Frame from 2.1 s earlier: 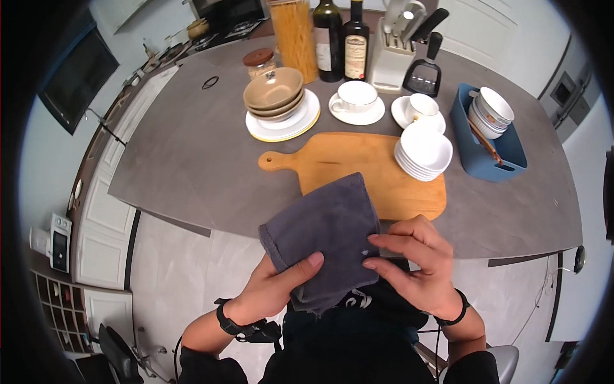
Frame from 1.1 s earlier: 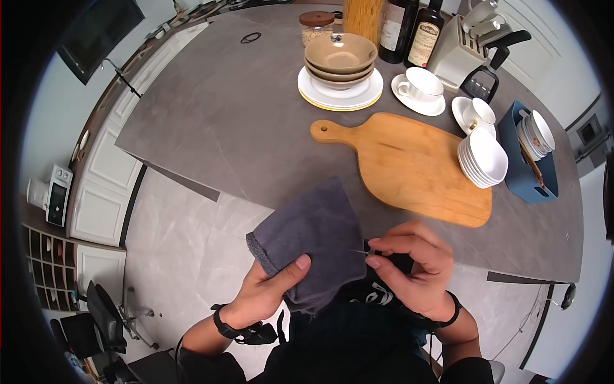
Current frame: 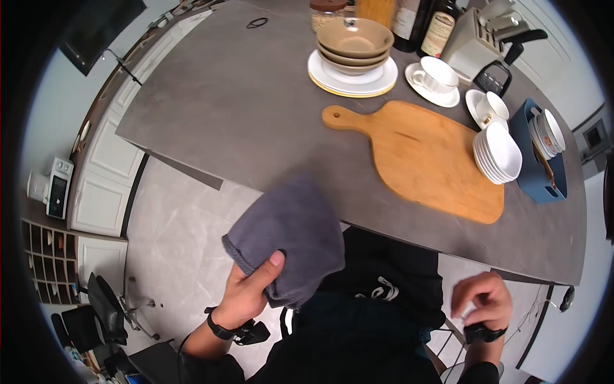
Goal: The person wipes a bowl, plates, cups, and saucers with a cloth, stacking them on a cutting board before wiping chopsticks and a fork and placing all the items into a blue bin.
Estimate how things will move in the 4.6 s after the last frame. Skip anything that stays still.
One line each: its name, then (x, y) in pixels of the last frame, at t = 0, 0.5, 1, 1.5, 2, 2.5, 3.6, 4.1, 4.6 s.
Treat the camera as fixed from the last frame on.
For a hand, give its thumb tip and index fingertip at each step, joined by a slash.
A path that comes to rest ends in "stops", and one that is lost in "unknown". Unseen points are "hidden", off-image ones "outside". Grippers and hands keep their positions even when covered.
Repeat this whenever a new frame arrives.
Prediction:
dark gray cloth: (286, 238) (296, 233) (304, 231) (302, 235) (304, 240) (315, 248) (330, 240) (335, 246) (342, 250)
left hand: (275, 259)/(280, 230) (281, 253)/(276, 228) (285, 252)/(279, 227) (281, 252)/(277, 229) (287, 262)/(280, 237) (296, 278)/(285, 244) (314, 265)/(308, 239) (322, 272)/(323, 246) (329, 276)/(328, 249)
right hand: (461, 325)/(459, 311) (455, 304)/(454, 299) (473, 275)/(462, 274) (493, 301)/(474, 300) (473, 370)/(475, 360) (461, 358)/(455, 348) (417, 324)/(419, 326) (420, 325)/(422, 325) (424, 327)/(425, 326)

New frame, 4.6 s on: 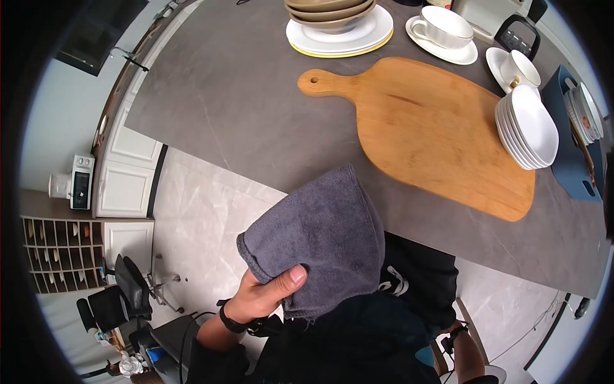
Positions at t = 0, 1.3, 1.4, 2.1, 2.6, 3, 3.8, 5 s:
dark gray cloth: (317, 242) (415, 273) (414, 274) (476, 258) (444, 243) (490, 242) (530, 229) (526, 229)
left hand: (295, 272)/(304, 239) (391, 307)/(409, 271) (393, 293)/(410, 267) (444, 273)/(439, 191) (425, 278)/(462, 249) (504, 263)/(511, 224) (496, 104)/(496, 89) (343, 11)/outside
right hand: (437, 317)/(439, 316) (450, 297)/(446, 289) (450, 294)/(448, 282) (519, 295)/(526, 277) (529, 314)/(541, 221) (538, 270)/(526, 227) (570, 250)/(565, 223) (566, 245)/(557, 218)

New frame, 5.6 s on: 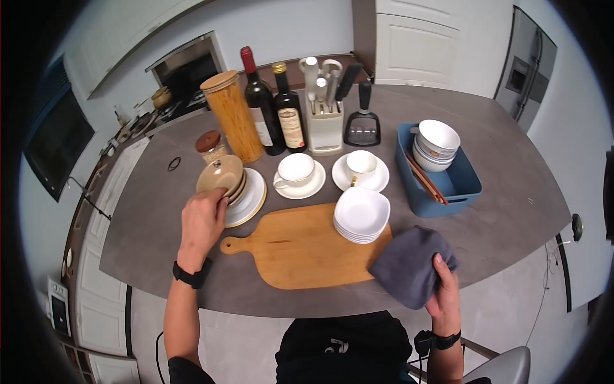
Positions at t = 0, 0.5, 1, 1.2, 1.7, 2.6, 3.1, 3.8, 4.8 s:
dark gray cloth: (413, 265) (410, 266) (405, 276) (361, 301) (291, 255) stops
stack of small white bowls: (362, 214) (362, 214) (362, 214) (362, 214) (362, 214) (354, 216) (461, 162) (451, 179) (453, 180)
left hand: (224, 200)/(225, 194) (288, 221)/(295, 201) (339, 227)/(336, 196) (339, 277)/(341, 240) (277, 234)/(277, 214) (313, 197)/(313, 181) (291, 191)/(293, 175) (288, 194)/(287, 178) (292, 197)/(288, 180)
right hand: (440, 254)/(430, 242) (437, 255)/(427, 243) (433, 266)/(422, 248) (391, 292)/(373, 268) (380, 208)/(386, 192) (358, 243)/(356, 186) (446, 180)/(469, 135) (439, 189)/(466, 153) (427, 193)/(465, 156)

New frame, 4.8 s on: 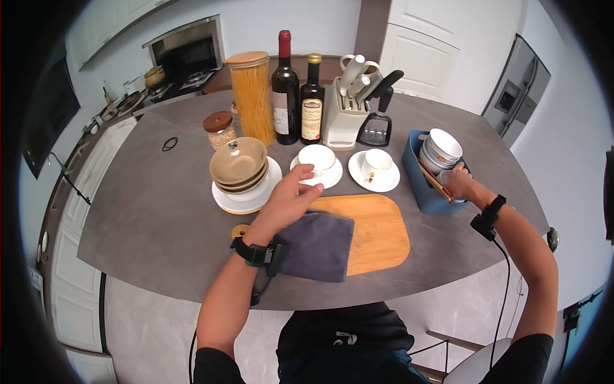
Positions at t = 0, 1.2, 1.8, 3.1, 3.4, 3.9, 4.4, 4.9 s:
dark gray cloth: (315, 247) (357, 259) (374, 249) (369, 178) (378, 182) (358, 223) (359, 228) (350, 237)
tan ceramic bowl: (238, 160) (238, 160) (240, 157) hidden (365, 205) (368, 171) (356, 169) (329, 181)
left hand: (321, 186)/(313, 170) (350, 210)/(367, 229) (262, 168)/(256, 163) (362, 206)/(365, 192) (361, 221)/(370, 207) (360, 207)/(364, 194) (344, 211)/(358, 195) (305, 168)/(319, 166)
right hand: (430, 194)/(463, 165) (393, 260)/(368, 236) (407, 246)/(387, 231) (354, 201)/(366, 148) (396, 157)/(370, 159) (401, 168)/(355, 168) (370, 191)/(354, 183) (366, 203)/(350, 199)

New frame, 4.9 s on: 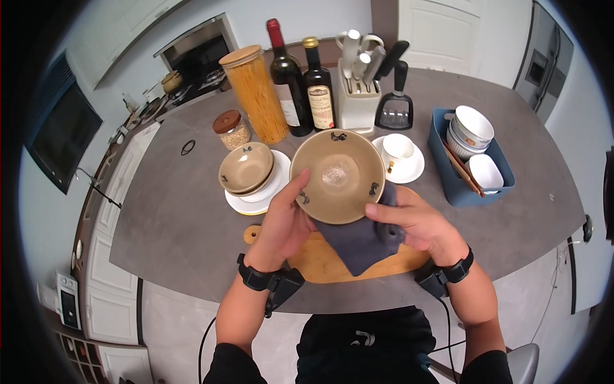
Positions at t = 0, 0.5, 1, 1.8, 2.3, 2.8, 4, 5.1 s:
dark gray cloth: (363, 238) (345, 168) (431, 188) (365, 218) (411, 170) (398, 176) (429, 162) (360, 322)
tan ceramic bowl: (337, 177) (317, 197) (313, 187) (327, 185) (371, 223) (381, 221) stops
tan ceramic bowl: (246, 167) (246, 167) (246, 167) (246, 167) (246, 167) (246, 167) (252, 185) (319, 242)
left hand: (300, 168)/(322, 162) (290, 161)/(337, 155) (272, 159)/(325, 151) (306, 171)/(330, 159) (349, 199)/(355, 216) (362, 220)/(354, 198) (219, 186)/(230, 177) (326, 305)/(338, 292)
right hand: (370, 205)/(355, 199) (342, 201)/(334, 146) (474, 161)/(447, 150) (379, 198)/(365, 180) (434, 144)/(415, 142) (417, 179)/(405, 159) (441, 165)/(424, 147) (368, 295)/(336, 280)

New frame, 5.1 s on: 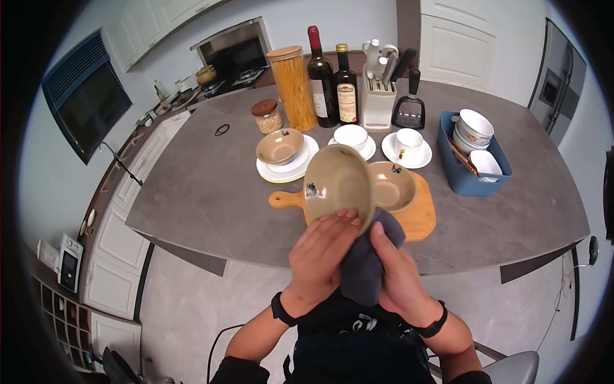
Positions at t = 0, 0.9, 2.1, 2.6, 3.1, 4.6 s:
dark gray cloth: (368, 257) (417, 233) (361, 255) (461, 233) (461, 233) (460, 223)
tan ceramic bowl: (339, 189) (322, 224) (335, 237) (371, 167) (384, 180) (385, 182)
left hand: (340, 239)/(352, 221) (277, 223)/(315, 205) (324, 237)/(333, 209) (357, 148)/(368, 165) (376, 166)/(379, 168) (286, 157)/(282, 153)
right hand: (377, 225)/(350, 219) (437, 218)/(415, 201) (378, 281)/(348, 257) (488, 228)/(470, 213) (489, 224)/(475, 214) (490, 220)/(471, 209)

